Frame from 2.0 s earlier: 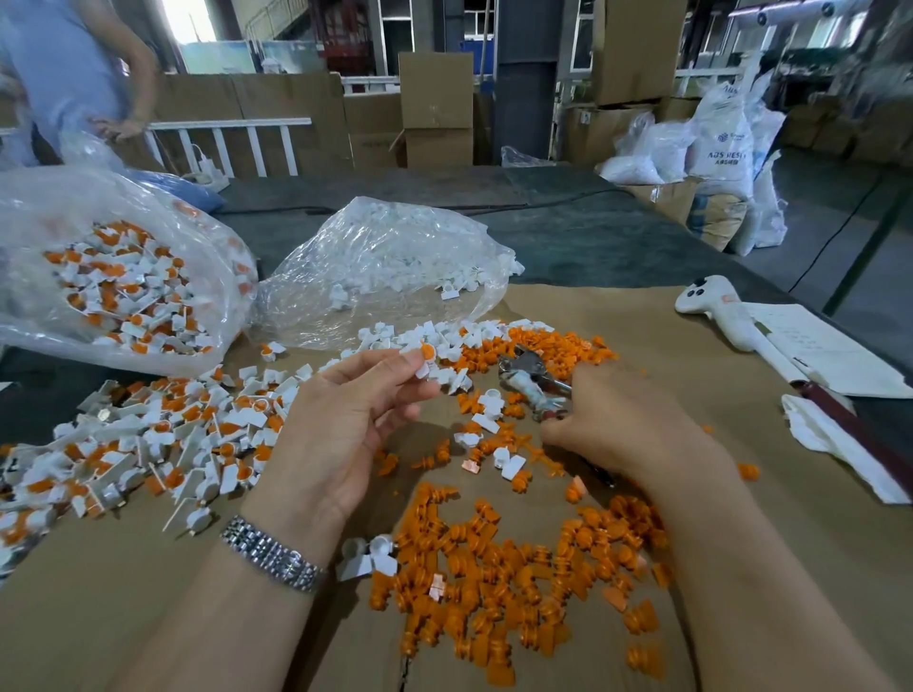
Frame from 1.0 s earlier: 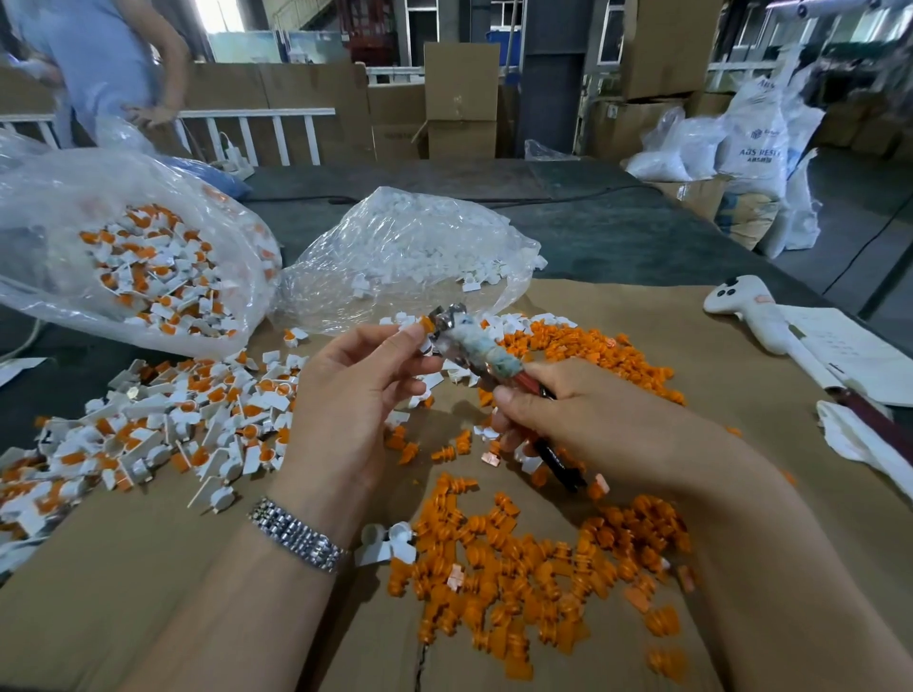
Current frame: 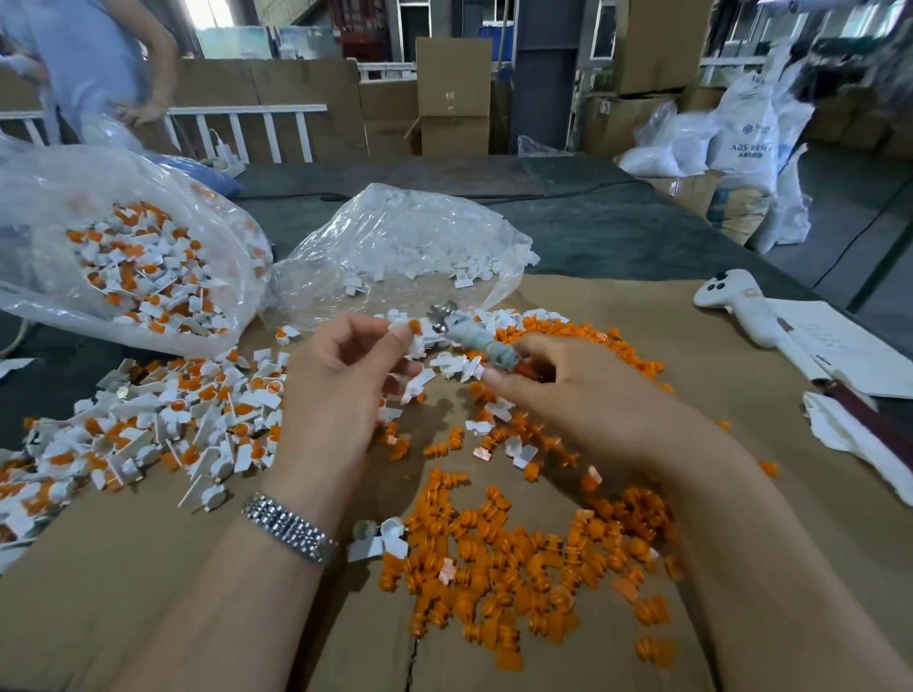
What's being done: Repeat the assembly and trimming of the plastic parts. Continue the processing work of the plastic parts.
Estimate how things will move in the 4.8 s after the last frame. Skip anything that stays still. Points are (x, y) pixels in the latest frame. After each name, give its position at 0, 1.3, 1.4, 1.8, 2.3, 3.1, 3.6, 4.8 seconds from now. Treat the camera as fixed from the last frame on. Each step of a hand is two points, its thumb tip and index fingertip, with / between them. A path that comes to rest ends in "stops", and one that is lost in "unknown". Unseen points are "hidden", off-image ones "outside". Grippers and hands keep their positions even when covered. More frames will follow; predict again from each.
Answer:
cutting pliers with taped handle: (488, 347) (526, 355) (526, 355) (526, 355) (526, 355) hidden hidden (538, 379)
white plastic clip: hidden (487, 425) (488, 425) (495, 424) (479, 366) (462, 352) (458, 352) (443, 360)
orange plastic plug: hidden hidden hidden hidden (495, 348) (479, 349) (475, 347) (451, 352)
left hand: (401, 329)/(399, 337) (482, 420)/(484, 407) (480, 422)/(489, 408) (507, 428)/(494, 416) (473, 386)/(469, 367) (465, 367)/(466, 340) (457, 363)/(464, 336) (445, 357)/(444, 343)
right hand: (479, 366)/(500, 378) (485, 417)/(488, 408) (485, 424)/(494, 416) (490, 431)/(503, 429) (508, 346)/(502, 346) (489, 360)/(477, 336) (481, 364)/(476, 336) (535, 400)/(579, 385)

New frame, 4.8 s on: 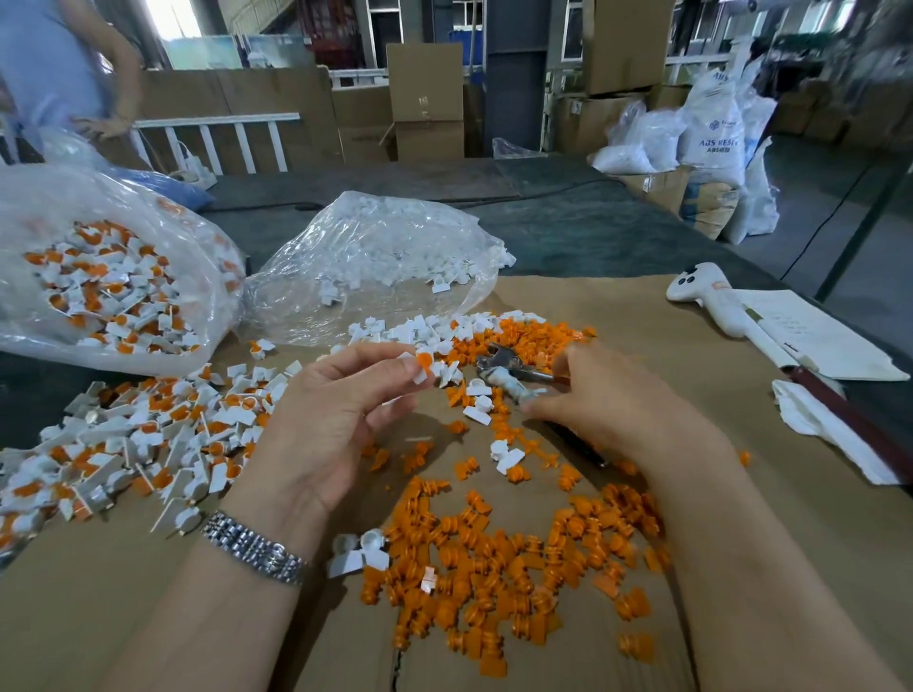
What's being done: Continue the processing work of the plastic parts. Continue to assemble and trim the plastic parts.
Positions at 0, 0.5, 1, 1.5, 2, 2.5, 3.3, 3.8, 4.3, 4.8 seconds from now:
cutting pliers with taped handle: (516, 381) (509, 350) (459, 347) (447, 361) (442, 356) (537, 368) (659, 412) stops
white plastic clip: (417, 368) (411, 367) (395, 345) (396, 347) (397, 343) hidden hidden hidden hidden hidden
orange plastic plug: (424, 360) (415, 357) (397, 333) (398, 334) (397, 331) hidden hidden hidden hidden hidden
white plastic clip: hidden hidden hidden hidden hidden hidden (475, 401) (461, 376) (449, 361) (449, 361)
left hand: (418, 365)/(417, 350) (412, 360)/(408, 349) (391, 336)/(389, 329) (394, 338)/(392, 333) (391, 334)/(388, 329) (401, 378)/(420, 363) (474, 413)/(481, 399) (458, 380)/(465, 360) (443, 369)/(449, 347) (440, 363)/(448, 342)
right hand: (514, 402)/(557, 384) (519, 368)/(538, 381) (467, 379)/(471, 405) (462, 390)/(483, 420) (453, 383)/(485, 418) (532, 390)/(568, 368) (495, 436)/(485, 423) (488, 379)/(477, 375) (481, 332)/(478, 333) (461, 345)/(469, 347)

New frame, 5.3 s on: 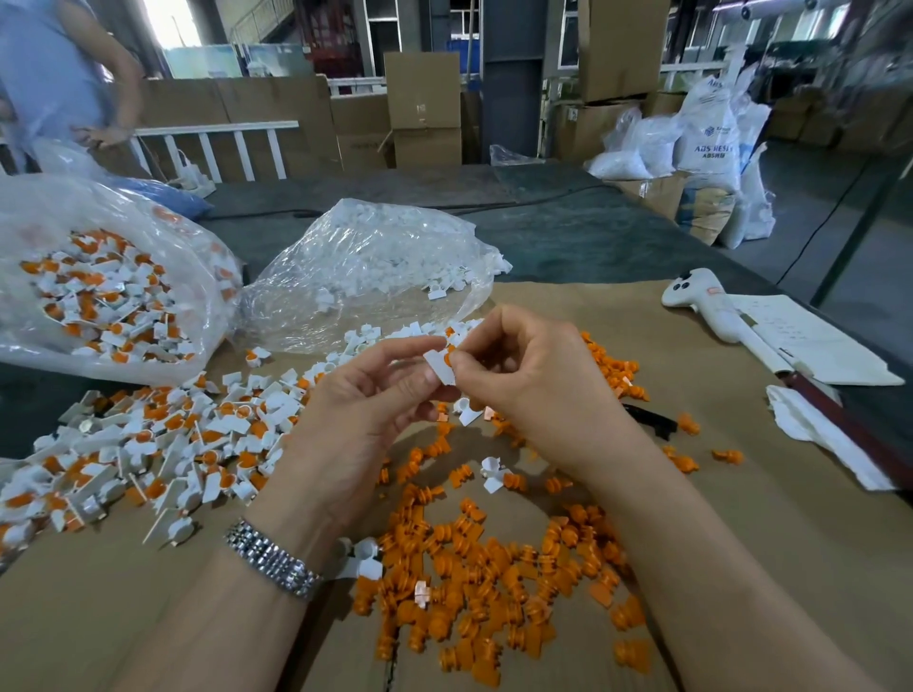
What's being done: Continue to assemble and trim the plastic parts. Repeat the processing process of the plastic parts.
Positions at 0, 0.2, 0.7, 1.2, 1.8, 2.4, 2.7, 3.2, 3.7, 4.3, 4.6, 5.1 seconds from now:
cutting pliers with taped handle: (649, 419) (649, 419) (649, 419) (649, 419) (649, 419) (523, 374) (470, 360) (453, 375) (436, 379) (518, 351) (530, 374) (506, 381)
white plastic clip: (441, 367) (446, 363) (423, 366) (433, 382) (430, 378) (411, 364) (403, 350) (400, 350) (405, 355) hidden hidden hidden
orange plastic plug: (451, 355) (452, 352) (430, 355) (445, 371) (447, 373) (418, 353) (409, 342) (406, 341) (409, 342) hidden hidden hidden
left hand: (438, 377)/(447, 349) (447, 363)/(442, 356) (424, 362)/(418, 356) (436, 372)/(433, 367) (440, 375)/(436, 369) (413, 356)/(411, 352) (404, 343)/(401, 340) (403, 344)/(399, 342) (403, 349)/(399, 349) (359, 365)/(367, 364) (456, 404)/(471, 360) (480, 413)/(480, 403)
right hand: (451, 359)/(462, 361) (450, 359)/(463, 358) (476, 369)/(467, 342) (449, 385)/(437, 360) (449, 389)/(438, 364) (530, 392)/(559, 405) (481, 381)/(493, 422) (463, 393)/(490, 435) (446, 391)/(473, 418) (514, 367)/(543, 371) (525, 390)/(569, 369) (498, 369)/(503, 354)

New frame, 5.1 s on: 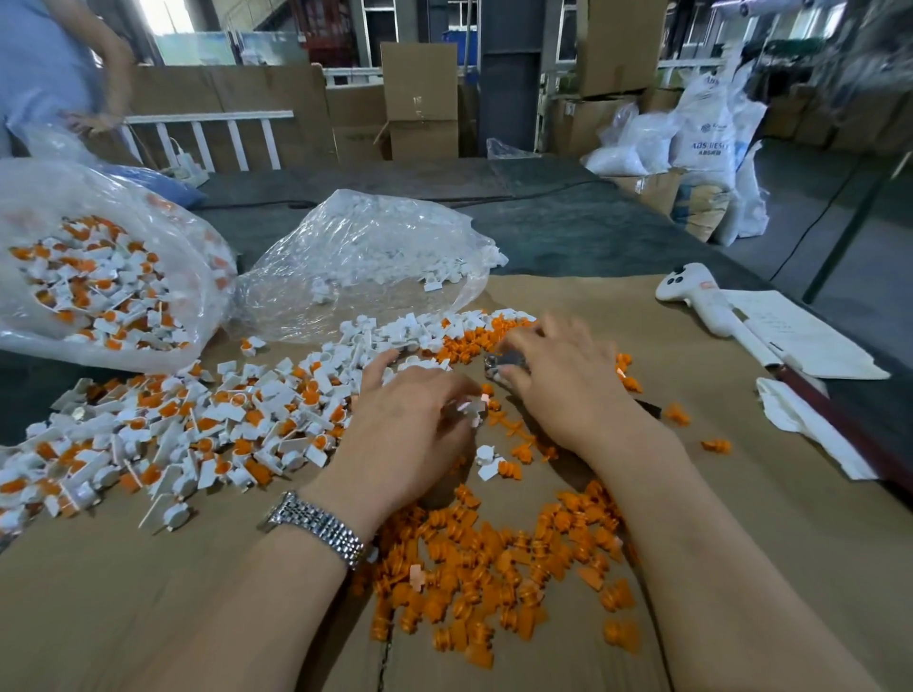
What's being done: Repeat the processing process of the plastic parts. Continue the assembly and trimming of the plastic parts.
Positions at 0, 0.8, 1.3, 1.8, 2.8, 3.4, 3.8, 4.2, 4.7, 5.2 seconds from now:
cutting pliers with taped handle: (502, 367) (633, 402) stops
white plastic clip: (471, 408) (447, 367) (447, 370) (437, 368) (433, 357) (427, 352) (429, 359) stops
orange plastic plug: hidden hidden (470, 339) (447, 363) (445, 356) (444, 343) (445, 355) stops
left hand: (475, 403)/(476, 393) (441, 385)/(450, 377) (447, 386)/(449, 378) (444, 385)/(439, 367) (438, 379)/(437, 349) (427, 367)/(439, 346) (429, 361)/(437, 341) (435, 356)/(422, 358) (418, 357)/(422, 354) (421, 355)/(423, 354)
right hand: (494, 359)/(498, 345) (507, 382)/(486, 382) (475, 338)/(479, 331) (450, 360)/(449, 351) (451, 348)/(443, 346) (451, 357)/(437, 331) (448, 367)/(439, 340) (442, 364)/(442, 338) stops

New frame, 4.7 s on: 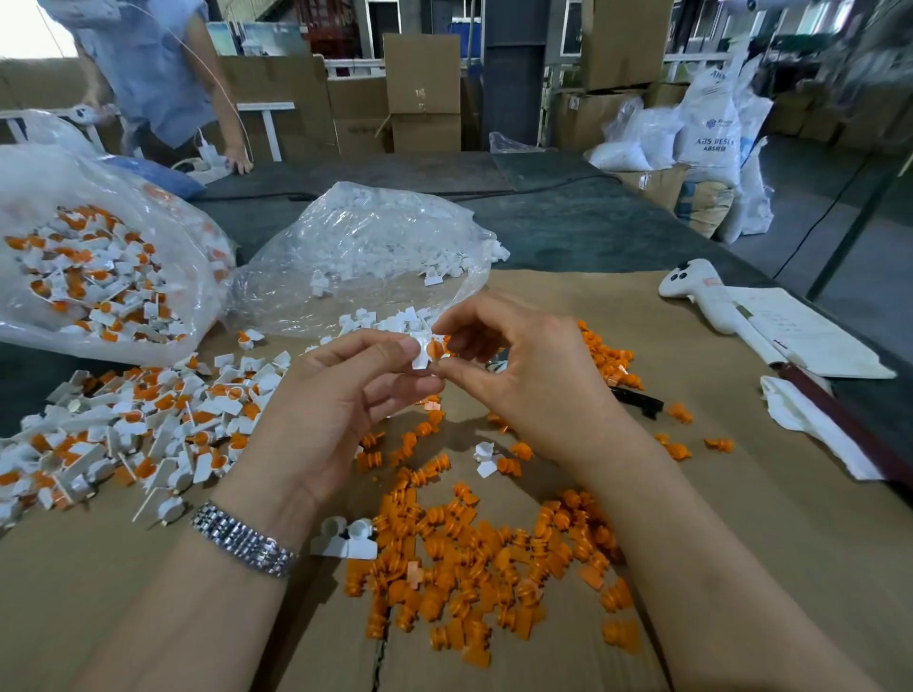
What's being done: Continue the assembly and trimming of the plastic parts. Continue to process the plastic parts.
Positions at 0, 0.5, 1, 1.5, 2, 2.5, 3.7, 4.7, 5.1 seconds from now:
cutting pliers with taped handle: (635, 399) (635, 399) (635, 399) (520, 378) (515, 364) (461, 337) (488, 312) (508, 369) (508, 369)
white plastic clip: (421, 352) (421, 353) (423, 353) (399, 345) (397, 346) (394, 326) (364, 345) hidden hidden
orange plastic plug: (435, 350) (436, 350) (437, 352) (407, 337) (404, 335) (399, 316) (369, 337) hidden hidden
white plastic clip: hidden hidden hidden hidden hidden hidden hidden (450, 382) (439, 353)
orange plastic plug: (508, 467) (508, 467) (508, 467) (508, 467) (508, 467) (508, 467) (508, 467) (502, 464) (457, 343)
left hand: (416, 351)/(420, 348) (419, 350)/(421, 348) (425, 355)/(423, 351) (401, 337)/(401, 334) (398, 337)/(396, 335) (391, 322)/(391, 322) (354, 333)/(349, 336) (444, 384)/(451, 373) (431, 373)/(445, 351)
right hand: (435, 365)/(441, 333) (437, 363)/(437, 337) (436, 365)/(436, 337) (518, 409)/(560, 387) (521, 376)/(552, 380) (445, 360)/(476, 398) (457, 316)/(499, 367) (495, 481)/(489, 459) (472, 350)/(460, 337)

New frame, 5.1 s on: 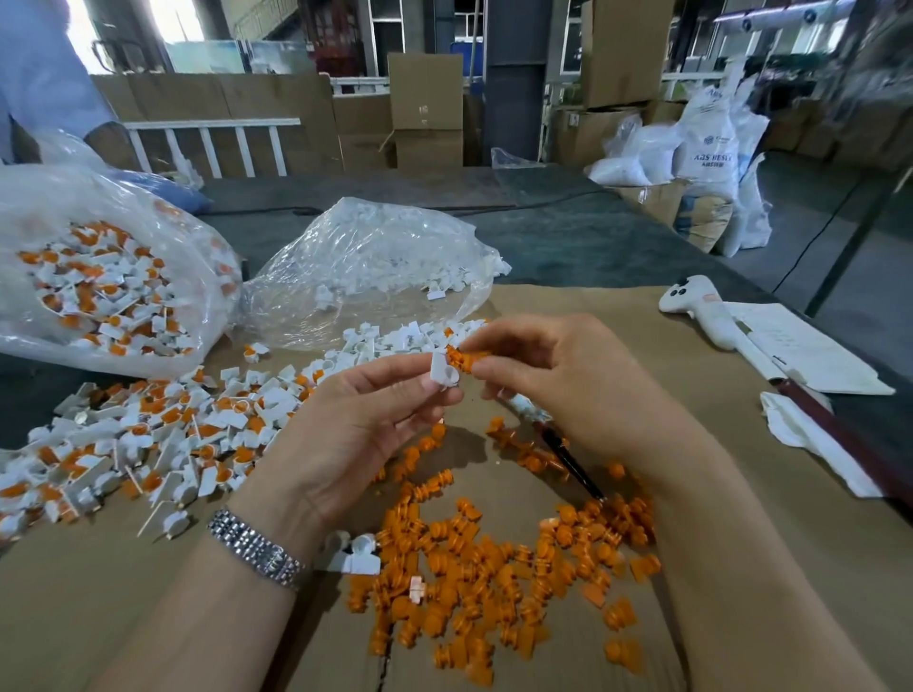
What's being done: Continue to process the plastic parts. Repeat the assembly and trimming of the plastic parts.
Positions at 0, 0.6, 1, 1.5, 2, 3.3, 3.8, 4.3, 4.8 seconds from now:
cutting pliers with taped handle: (536, 417) (536, 417) (536, 417) (536, 417) (536, 417) (473, 364) (462, 366) (477, 358) (528, 392)
white plastic clip: (442, 370) (448, 375) (429, 366) (428, 358) (426, 361) (404, 342) (401, 342) (383, 345) hidden
orange plastic plug: (461, 360) (455, 363) (444, 356) (445, 353) (440, 367) (414, 339) (412, 343) (385, 335) hidden
left hand: (435, 389)/(449, 367) (450, 382)/(447, 362) (435, 370)/(436, 352) (431, 363)/(436, 346) (430, 380)/(424, 373) (408, 346)/(402, 347) (409, 345)/(404, 352) (369, 340)/(374, 344) (415, 400)/(439, 377)
right hand: (475, 366)/(463, 354) (462, 368)/(457, 360) (447, 370)/(441, 351) (449, 371)/(444, 342) (438, 380)/(441, 355) (458, 386)/(496, 422) (438, 391)/(471, 416) (453, 376)/(501, 401) (508, 418)/(555, 393)

